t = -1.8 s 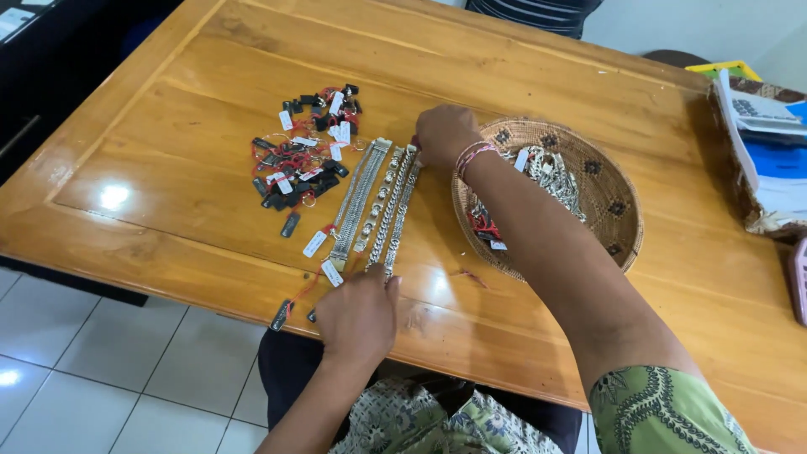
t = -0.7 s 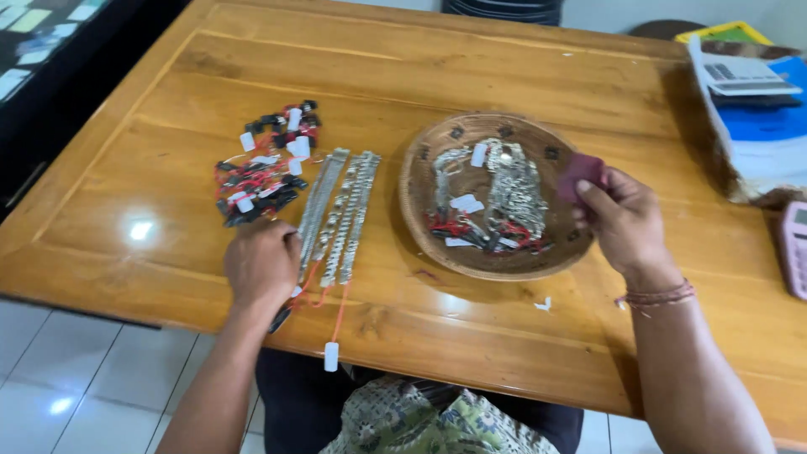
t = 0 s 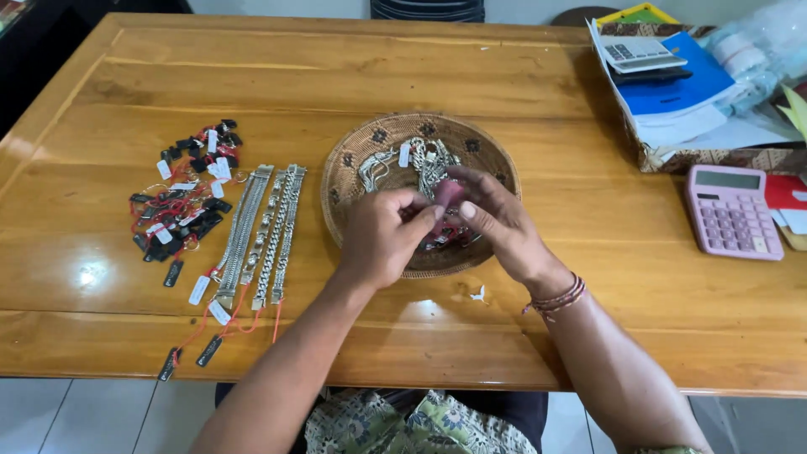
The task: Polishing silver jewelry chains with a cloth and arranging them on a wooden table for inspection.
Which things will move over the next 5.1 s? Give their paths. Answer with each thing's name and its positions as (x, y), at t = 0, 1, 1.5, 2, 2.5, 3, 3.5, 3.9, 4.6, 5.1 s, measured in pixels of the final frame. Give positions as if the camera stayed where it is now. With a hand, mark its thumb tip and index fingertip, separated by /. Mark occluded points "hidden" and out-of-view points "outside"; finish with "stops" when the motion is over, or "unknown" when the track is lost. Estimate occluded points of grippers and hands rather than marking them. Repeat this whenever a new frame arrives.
maroon polishing cloth: (449, 194) (488, 201) (493, 194) (496, 184) (469, 205) (473, 207) (468, 205) (477, 191) (462, 195) (481, 192)
wide flat silver bracelet: (375, 170) (401, 161) (412, 157) (422, 177) (445, 204) (451, 219) (445, 217) (450, 203) (444, 200) (440, 198)
left hand: (440, 211)/(438, 217) (421, 189)/(417, 198) (429, 154)/(426, 158) (439, 142)/(423, 133) (462, 194)/(455, 189) (466, 214)/(471, 228) (454, 206)/(459, 227) (445, 200)/(451, 198) (456, 219)/(459, 224) (437, 197)/(447, 208)
right hand: (462, 207)/(448, 171) (486, 203)/(496, 195) (492, 188)/(499, 179) (498, 177)/(494, 175) (471, 187)/(471, 170) (475, 187)/(469, 208) (466, 185)/(466, 203) (481, 180)/(468, 186) (463, 181)/(451, 196) (492, 183)/(469, 184)

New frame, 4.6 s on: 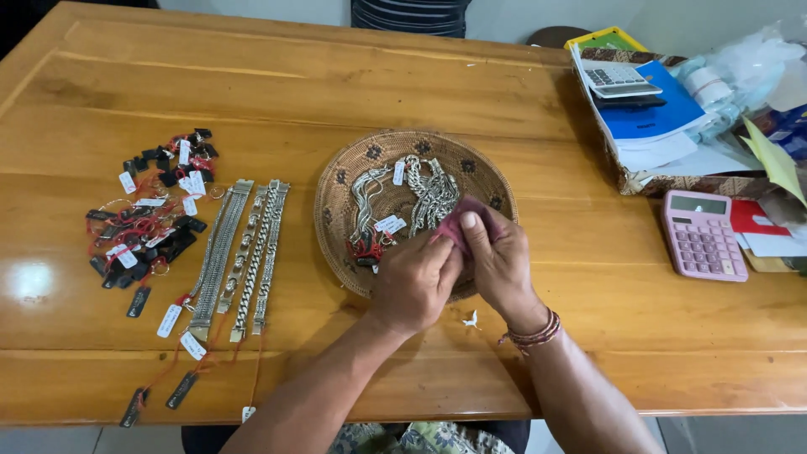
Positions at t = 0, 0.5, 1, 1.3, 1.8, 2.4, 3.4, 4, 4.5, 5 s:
maroon polishing cloth: (462, 223) (485, 224) (463, 233) (464, 223) (461, 228) (478, 208) (477, 233) (456, 237) (440, 226) (444, 227)
wide flat silver bracelet: (442, 227) (438, 224) (445, 235) (449, 241) (442, 241) (432, 241) (424, 200) (418, 227) (432, 215) (439, 224)
left hand: (455, 248)/(458, 253) (437, 226)/(446, 237) (453, 243)/(464, 255) (454, 239)/(468, 255) (452, 238)/(463, 251) (438, 217)/(454, 222) (386, 177)/(387, 172) (404, 196)/(410, 208) (441, 205)/(444, 203) (435, 201)/(454, 228)
right hand: (463, 209)/(449, 223) (497, 216)/(472, 214) (478, 216)/(467, 233) (480, 209)/(474, 229) (455, 224)/(452, 221) (483, 198)/(480, 224) (481, 224)/(487, 251) (445, 245)/(445, 245) (427, 222)/(435, 238) (444, 214)/(428, 245)

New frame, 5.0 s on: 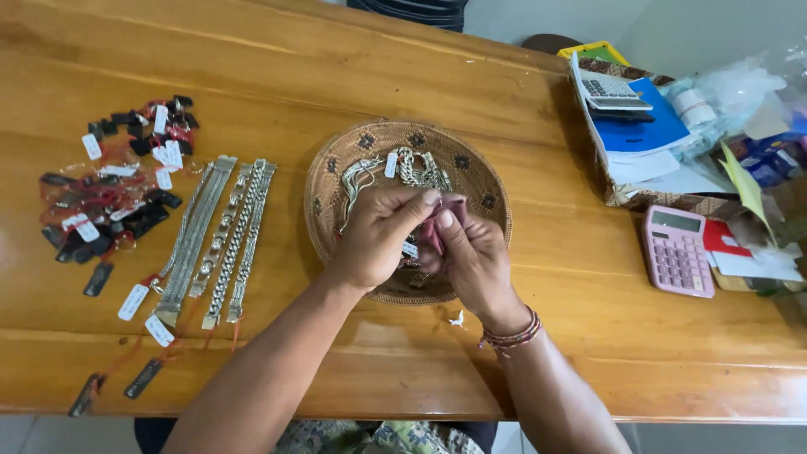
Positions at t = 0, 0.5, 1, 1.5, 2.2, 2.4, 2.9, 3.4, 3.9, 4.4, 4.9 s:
maroon polishing cloth: (443, 224) (410, 246) (427, 222) (406, 259) (410, 238) (428, 231) (419, 234) (419, 233) (408, 236) (407, 243) (408, 229)
wide flat silver bracelet: (439, 221) (412, 220) (408, 236) (408, 221) (404, 232) (415, 242) (414, 234) (410, 242) (407, 220) (404, 215) (400, 206)
left hand: (440, 197)/(456, 226) (405, 188)/(429, 208) (414, 186)/(428, 220) (394, 171)/(417, 184) (403, 187)/(429, 202) (422, 194)/(436, 230) (414, 192)/(433, 194) (419, 196)/(439, 218) (403, 176)/(423, 181) (388, 177)/(414, 181) (387, 172)/(412, 177)
right hand: (443, 210)/(424, 241) (408, 234)/(403, 241) (437, 212)/(424, 243) (406, 239)/(407, 247) (411, 219)/(405, 239) (433, 207)/(420, 239) (425, 219)/(413, 237) (424, 217)/(417, 239) (411, 230)/(404, 248) (401, 237)/(401, 262) (418, 225)/(411, 254)

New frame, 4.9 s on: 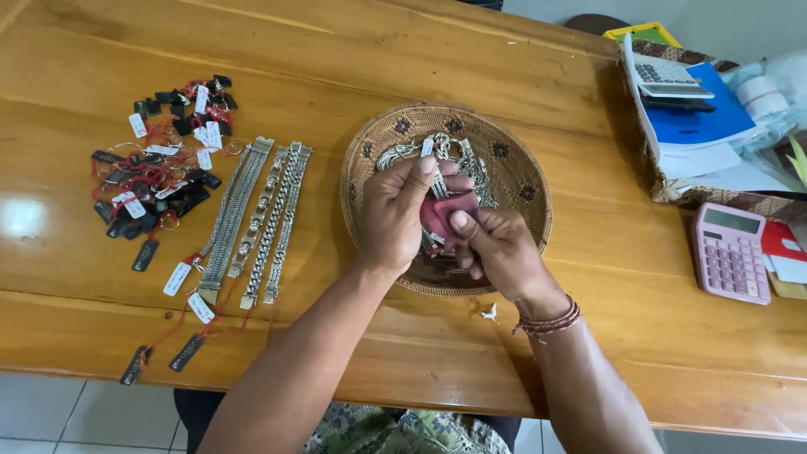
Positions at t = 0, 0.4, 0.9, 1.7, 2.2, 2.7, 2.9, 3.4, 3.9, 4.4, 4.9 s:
maroon polishing cloth: (448, 218) (446, 219) (444, 250) (439, 242) (440, 223) (441, 257) (440, 229) (444, 256) stops
wide flat silver bracelet: (441, 194) (440, 190) (421, 188) (406, 182) (404, 177) (397, 184) (399, 179) (391, 181) (383, 182) (377, 182) (384, 182)
left hand: (431, 158)/(455, 164) (428, 154)/(453, 158) (384, 133)/(417, 135) (361, 126)/(393, 127) (358, 123)/(391, 124) (340, 118)/(374, 119) (347, 120)/(380, 122) (327, 115)/(362, 114) (315, 110)/(348, 110) (303, 106)/(337, 107) (320, 111)/(352, 110)
right hand: (458, 214)/(449, 244) (459, 215)/(454, 247) (443, 248)/(431, 252) (441, 235)/(437, 255) (452, 222)/(450, 248) (450, 253)/(436, 250) (451, 231)/(447, 253) (445, 257)/(435, 262) (446, 266)/(425, 245) (448, 261)/(436, 257) (442, 240)/(439, 257)

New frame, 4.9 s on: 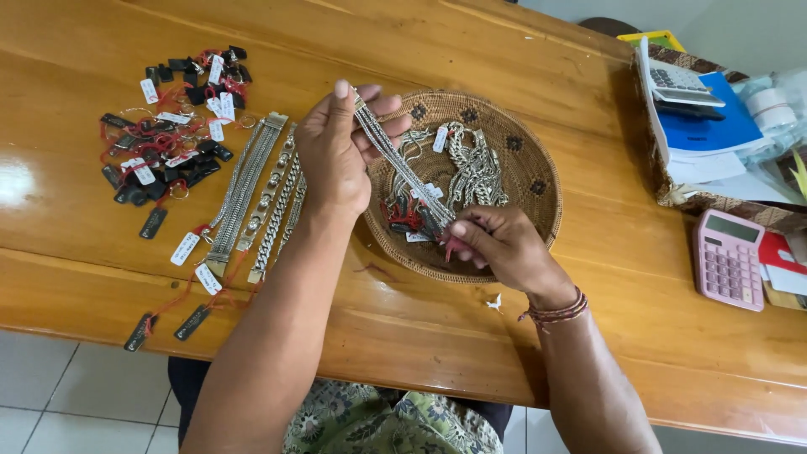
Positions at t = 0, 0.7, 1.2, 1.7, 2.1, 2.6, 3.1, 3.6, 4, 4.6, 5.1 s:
maroon polishing cloth: (454, 243) (463, 247) (534, 209) (497, 228) (493, 216) (488, 199) (493, 212) (470, 225) (465, 227) (522, 196) (557, 197)
wide flat silver bracelet: (401, 164) (410, 170) (477, 166) (500, 174) (479, 191) (490, 234) (479, 237) (472, 242) (478, 243) (482, 187) (489, 153)
left hand: (344, 86)/(374, 89) (367, 91)/(388, 97) (505, 133)/(497, 137) (519, 142)/(545, 140) (464, 157)/(484, 162) (461, 175)/(479, 187) (472, 173)/(492, 167) (457, 186)/(474, 176) (459, 187)/(489, 190) (463, 150)/(487, 143) (454, 90)/(485, 93)
right hand: (453, 227)/(448, 244) (449, 236)/(452, 253) (511, 206)/(506, 205) (486, 206)/(471, 201) (490, 214)/(490, 218) (490, 200)/(491, 197) (495, 202)/(493, 182) (477, 204)/(483, 195) (465, 203)/(474, 198) (529, 184)/(521, 187) (539, 206)/(556, 208)

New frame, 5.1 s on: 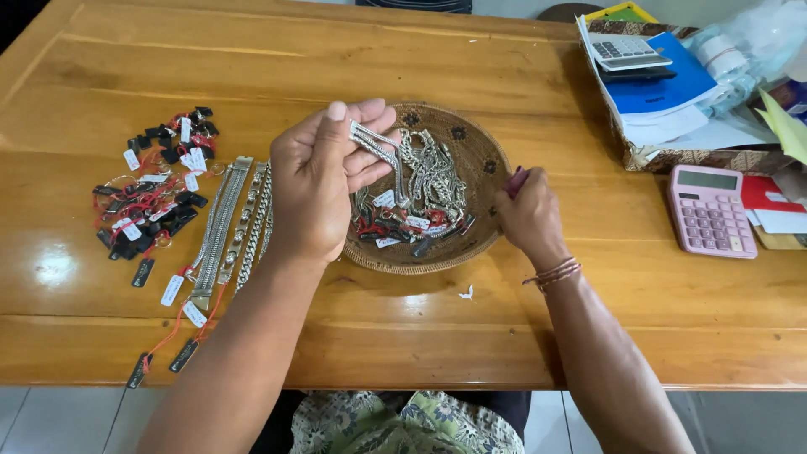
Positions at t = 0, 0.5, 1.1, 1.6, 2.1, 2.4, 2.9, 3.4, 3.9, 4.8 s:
maroon polishing cloth: (516, 183) (529, 145) hidden hidden hidden (493, 263) (493, 239) (511, 219) (531, 198) (423, 235)
round woven basket: (411, 187) (406, 145) (408, 138) stops
wide flat silver bracelet: (391, 154) (384, 148) (351, 148) (403, 164) (455, 186) (480, 215) (432, 245) (426, 224) (431, 239) (411, 244)
small white paper scrap: (467, 293) (467, 293) (467, 293) (467, 293) (584, 284) stops
left hand: (336, 107)/(379, 103) (311, 93)/(374, 91) (269, 96)/(335, 88) (339, 111)/(391, 110) (411, 136)/(451, 139) (440, 173)/(479, 174) (385, 247)/(386, 241) (376, 216)/(373, 198) (368, 258)/(364, 247) (370, 254)/(368, 258)
right hand: (500, 195)/(517, 194) (509, 133)/(527, 151) (363, 310)/(358, 270) (457, 353)/(446, 305) (519, 288)/(519, 262) (466, 265)/(457, 253) (488, 250)/(492, 238) (480, 211)/(475, 200) (510, 207)/(524, 195) (425, 232)/(425, 229)

